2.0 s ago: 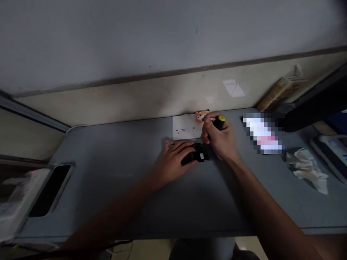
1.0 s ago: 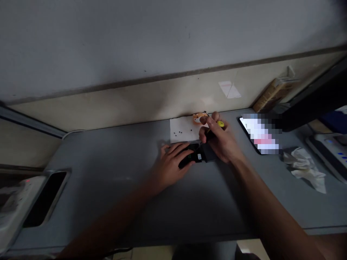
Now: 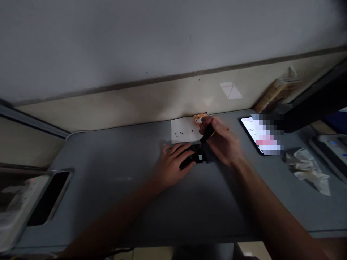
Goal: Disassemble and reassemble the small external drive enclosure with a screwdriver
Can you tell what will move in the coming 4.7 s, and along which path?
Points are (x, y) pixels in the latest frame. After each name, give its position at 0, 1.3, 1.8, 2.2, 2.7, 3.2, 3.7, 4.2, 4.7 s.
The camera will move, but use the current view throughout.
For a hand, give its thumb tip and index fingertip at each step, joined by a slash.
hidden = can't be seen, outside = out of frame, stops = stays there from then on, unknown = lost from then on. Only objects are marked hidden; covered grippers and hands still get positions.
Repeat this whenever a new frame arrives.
black and yellow screwdriver: (207, 134) (214, 135) (214, 134) (214, 131) (211, 124) (208, 126) (202, 131) (199, 134) (197, 135)
left hand: (193, 160)/(194, 153) (193, 160)/(194, 154) (193, 160)/(194, 153) (193, 160)/(194, 154) (193, 161)/(195, 154) (179, 146)/(180, 142) (179, 145)/(181, 145) (175, 147)/(178, 141) (174, 148)/(180, 148)
right hand: (213, 117)/(210, 125) (220, 114)/(212, 127) (223, 111)/(214, 124) (208, 119)/(214, 127) (223, 111)/(216, 117) (222, 110)/(214, 119) (215, 112)/(208, 125) (206, 120)/(202, 125) (201, 123)/(200, 127)

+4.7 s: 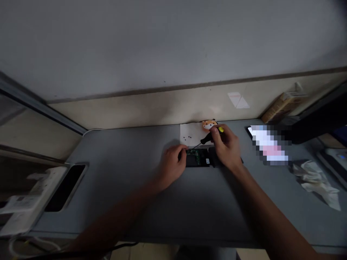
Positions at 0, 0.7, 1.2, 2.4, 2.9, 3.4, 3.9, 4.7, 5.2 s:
black and yellow screwdriver: (207, 139) (201, 142) (193, 140) (202, 140) (200, 141) (202, 141) (201, 141) (239, 157) (218, 163)
dark gray enclosure cover: (222, 157) (222, 157) (222, 157) (222, 157) (222, 157) (222, 157) (222, 157) (227, 156) (206, 161)
right hand: (212, 128)/(209, 132) (196, 131)/(205, 136) (196, 124)/(190, 135) (203, 124)/(202, 134) (194, 127)/(204, 132) (202, 126)/(207, 132) (201, 126)/(203, 131) (226, 165)/(218, 149) (204, 172)/(197, 154)

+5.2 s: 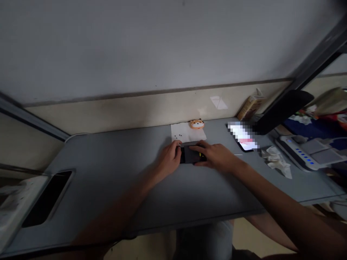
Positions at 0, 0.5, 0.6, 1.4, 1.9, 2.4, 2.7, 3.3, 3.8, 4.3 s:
black and yellow screwdriver: (206, 155) (218, 131) (213, 134) (199, 132) (203, 131) (204, 140) (202, 141) (200, 133) (201, 131) (214, 137)
black enclosure base with circuit board: (185, 155) (192, 156) (192, 157) (197, 156) (195, 153) (194, 154) (194, 153) (193, 154) (191, 153) (189, 152)
dark gray enclosure cover: (196, 154) (192, 153) (193, 154) (197, 152) (195, 147) (193, 146) (193, 145) (193, 146) (192, 148) (189, 148)
left hand: (178, 148)/(182, 145) (186, 153)/(188, 147) (191, 163)/(193, 151) (192, 164)/(190, 153) (184, 151)/(186, 153) (175, 146)/(180, 146) (178, 154)/(184, 150) (180, 157)/(185, 156) (178, 154)/(181, 153) (182, 155)/(189, 151)
right hand: (195, 164)/(188, 149) (235, 106)/(216, 117) (225, 111)/(213, 124) (205, 125)/(198, 131) (213, 120)/(205, 130) (212, 122)/(208, 134) (210, 123)/(205, 136) (209, 122)/(201, 131) (212, 122)/(202, 130) (223, 126)/(221, 132)

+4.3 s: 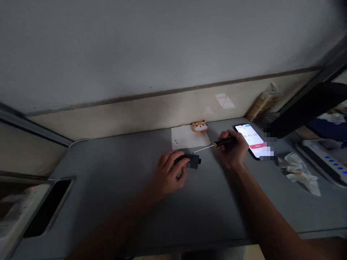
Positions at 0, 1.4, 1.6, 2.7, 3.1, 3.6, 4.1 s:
black and yellow screwdriver: (218, 144) (219, 145) (206, 139) (197, 140) (198, 140) (216, 134) (219, 135)
black enclosure base with circuit board: (189, 162) (189, 162) (190, 162) (196, 164) (198, 164) (193, 159) (194, 160)
dark gray enclosure cover: (188, 157) (189, 158) (190, 157) (196, 154) (197, 155) (194, 167) (195, 168)
left hand: (181, 164)/(189, 161) (184, 166)/(194, 162) (184, 167)/(194, 162) (186, 163)/(186, 160) (187, 165)/(187, 162) (182, 156)/(182, 153) (190, 173)/(192, 153)
right hand: (229, 131)/(227, 137) (229, 131)/(228, 137) (216, 126)/(210, 136) (205, 133)/(199, 138) (205, 133)/(199, 138) (235, 120)/(223, 131) (237, 121)/(228, 131)

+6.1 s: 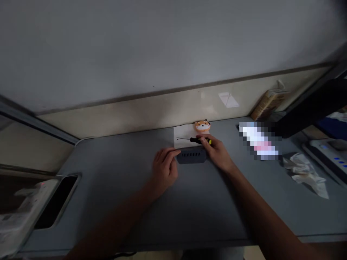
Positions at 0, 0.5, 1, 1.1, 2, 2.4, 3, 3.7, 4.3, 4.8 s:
black and yellow screwdriver: (195, 140) (200, 138) (223, 140) (224, 141) (227, 142) (212, 138) (226, 135) (228, 175) (209, 175) (223, 169)
black enclosure base with circuit board: (191, 155) (192, 154) (197, 155) (198, 156) (196, 155) (194, 155) (194, 161) stops
dark gray enclosure cover: (191, 159) (193, 159) (199, 159) (200, 160) (197, 159) stops
left hand: (171, 156)/(181, 154) (178, 165)/(192, 156) (189, 169)/(202, 154) (190, 169)/(202, 155) (191, 163)/(200, 151) (186, 162)/(195, 149) (184, 155)/(185, 152) (176, 151)/(181, 149) (182, 161)/(190, 160) (196, 173)/(194, 170)
right hand: (200, 137)/(196, 138) (207, 130)/(201, 136) (235, 129)/(234, 134) (236, 128)/(234, 135) (239, 128)/(238, 133) (223, 126)/(218, 134) (239, 121)/(229, 131) (235, 166)/(230, 178) (209, 169)/(207, 177) (235, 154)/(225, 165)

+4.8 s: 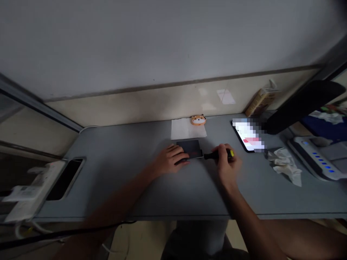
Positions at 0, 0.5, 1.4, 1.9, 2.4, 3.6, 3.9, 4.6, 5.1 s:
black and yellow screwdriver: (210, 156) (217, 154) (226, 150) (213, 143) (210, 145) (197, 150) (199, 150) (196, 152) (205, 146)
left hand: (188, 161)/(188, 159) (183, 138)/(182, 141) (185, 155)/(188, 147) (180, 139)/(188, 140) (179, 144)/(186, 147) (184, 146)/(189, 150) (184, 146)/(188, 150) (185, 146)/(187, 152) (189, 153)/(192, 155)

